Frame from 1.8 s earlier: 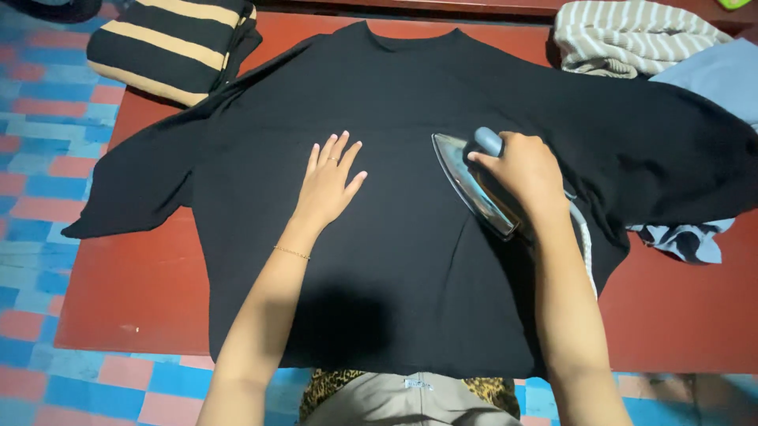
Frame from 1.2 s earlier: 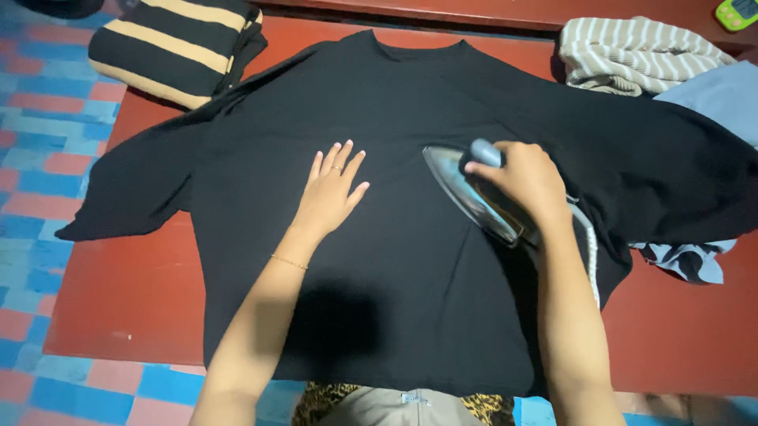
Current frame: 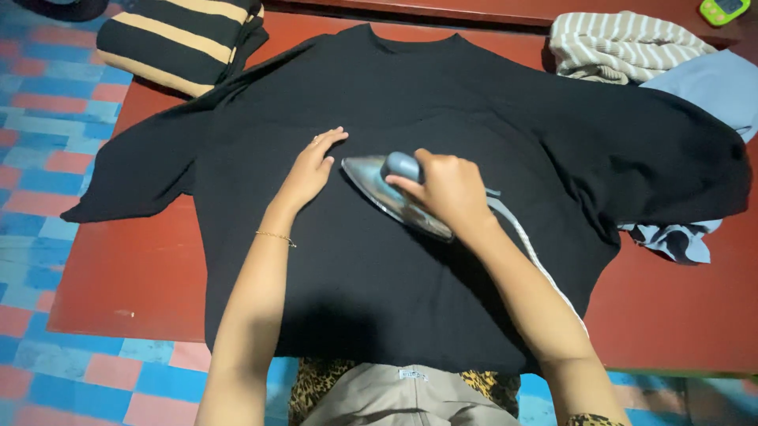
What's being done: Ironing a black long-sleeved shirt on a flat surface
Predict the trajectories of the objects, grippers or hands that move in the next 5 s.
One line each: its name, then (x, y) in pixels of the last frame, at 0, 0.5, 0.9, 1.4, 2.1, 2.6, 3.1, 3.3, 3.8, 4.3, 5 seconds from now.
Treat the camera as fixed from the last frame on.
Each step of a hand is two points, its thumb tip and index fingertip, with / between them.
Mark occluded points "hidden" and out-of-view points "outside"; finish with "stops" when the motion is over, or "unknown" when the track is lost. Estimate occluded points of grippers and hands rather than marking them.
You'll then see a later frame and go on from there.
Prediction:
blue and silver clothes iron: (405, 192) (456, 195) (454, 202) (456, 187) (463, 178) (428, 209) (448, 195) (453, 195) (458, 189) (469, 159) (458, 201)
left hand: (330, 161)/(349, 137) (337, 162)/(350, 142) (348, 164)/(351, 140) (349, 165)/(346, 137) (375, 182)/(382, 158) (362, 175)/(368, 151) stops
right hand: (396, 183)/(425, 170) (443, 185)/(469, 172) (442, 195)/(466, 179) (438, 173)/(464, 158) (451, 159)/(479, 146) (419, 200)/(439, 182) (434, 182)/(458, 167) (437, 186)/(459, 173) (441, 175)/(463, 161) (456, 134)/(482, 131) (448, 193)/(467, 177)

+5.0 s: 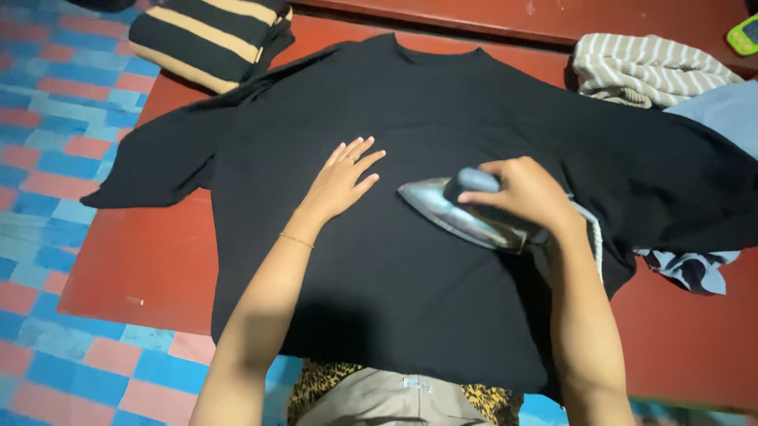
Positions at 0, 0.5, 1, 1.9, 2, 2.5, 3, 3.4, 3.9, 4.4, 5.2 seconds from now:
blue and silver clothes iron: (471, 212) (427, 235) (472, 234) (474, 211) (473, 210) (474, 195) (477, 187) (478, 195) (476, 193) (475, 191) (421, 252)
right hand: (462, 203)/(482, 188) (423, 236)/(438, 215) (472, 240)/(477, 221) (462, 205)/(477, 187) (460, 204)/(475, 188) (460, 182)/(482, 170) (471, 171)/(495, 166) (462, 184)/(485, 172) (463, 179)/(481, 171) (460, 179)/(486, 167) (416, 257)/(427, 232)

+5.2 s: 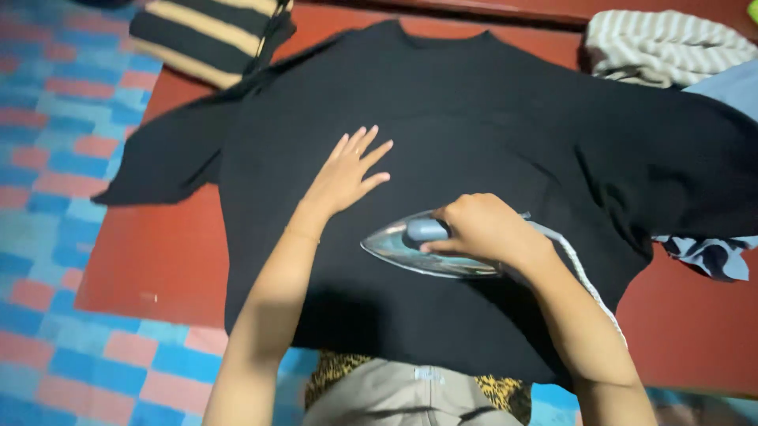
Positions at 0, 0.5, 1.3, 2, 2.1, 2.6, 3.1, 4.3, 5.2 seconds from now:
blue and silver clothes iron: (432, 245) (430, 241) (425, 210) (423, 223) (427, 234) (471, 276) (484, 270) (493, 221) (481, 245)
left hand: (388, 175)/(391, 145) (370, 165)/(371, 135) (356, 155)/(357, 131) (354, 155)/(356, 128) (353, 154)/(355, 127) (350, 153)/(349, 126) (350, 153)/(349, 125) (352, 154)/(350, 128) (361, 165)/(363, 138)
right hand: (427, 250)/(438, 224) (426, 249)/(437, 225) (416, 205)/(436, 184) (413, 219)/(438, 204) (419, 229)/(449, 217) (479, 286)/(484, 264) (479, 286)/(499, 265) (490, 217)/(518, 209) (476, 246)/(492, 227)

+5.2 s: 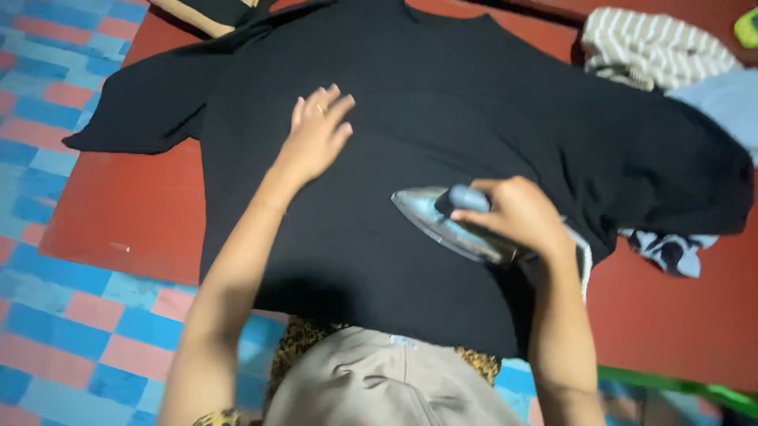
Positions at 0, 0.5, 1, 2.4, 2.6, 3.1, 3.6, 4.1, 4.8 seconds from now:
blue and silver clothes iron: (459, 221) (440, 245) (447, 276) (488, 215) (501, 184) (509, 164) (498, 174) (513, 157) (512, 150)
left hand: (349, 134)/(354, 107) (350, 225)/(348, 191) (343, 223)/(348, 195) (440, 333)/(463, 291) (437, 335)/(460, 296) (434, 342)/(460, 298) (420, 338)/(460, 298) stops
right hand: (455, 221)/(472, 205) (442, 260)/(439, 231) (448, 284)/(455, 254) (472, 209)/(504, 193) (485, 160)/(523, 167) (500, 127)/(527, 133) (488, 143)/(514, 157) (507, 124)/(530, 136) (508, 115)/(532, 127)

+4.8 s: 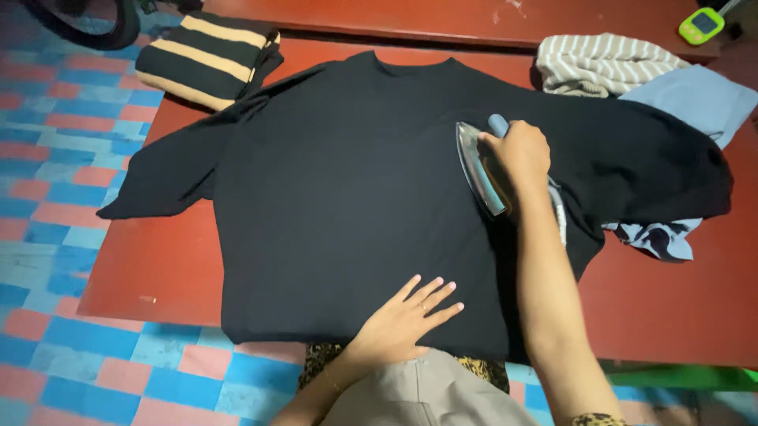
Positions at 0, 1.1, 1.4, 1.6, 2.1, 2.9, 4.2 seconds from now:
blue and silver clothes iron: (490, 168) (446, 163) (455, 143) (453, 146) (456, 147) (461, 173) (468, 158)
left hand: (428, 351)/(460, 307) (429, 351)/(462, 310) (429, 365)/(458, 316) (403, 243)/(409, 210) (361, 187)/(354, 157) stops
right hand: (480, 138)/(504, 145) (424, 142)/(454, 140) (439, 108)/(467, 112) (435, 120)/(460, 113) (440, 117)/(467, 113) (442, 158)/(463, 144) (450, 133)/(475, 123)

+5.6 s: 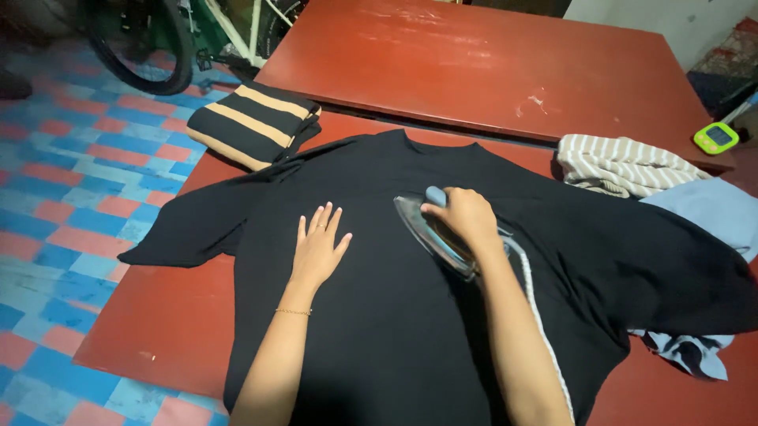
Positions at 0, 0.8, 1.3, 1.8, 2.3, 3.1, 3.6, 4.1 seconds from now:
blue and silver clothes iron: (439, 233) (490, 267) (450, 293) (464, 267) (484, 268) (488, 269) (488, 270) (493, 251)
right hand: (423, 209)/(443, 199) (474, 255)/(489, 245) (440, 291)/(446, 266) (453, 249)/(469, 238) (470, 252)/(485, 241) (472, 255)/(482, 242) (474, 256)/(487, 246) (480, 230)/(508, 223)

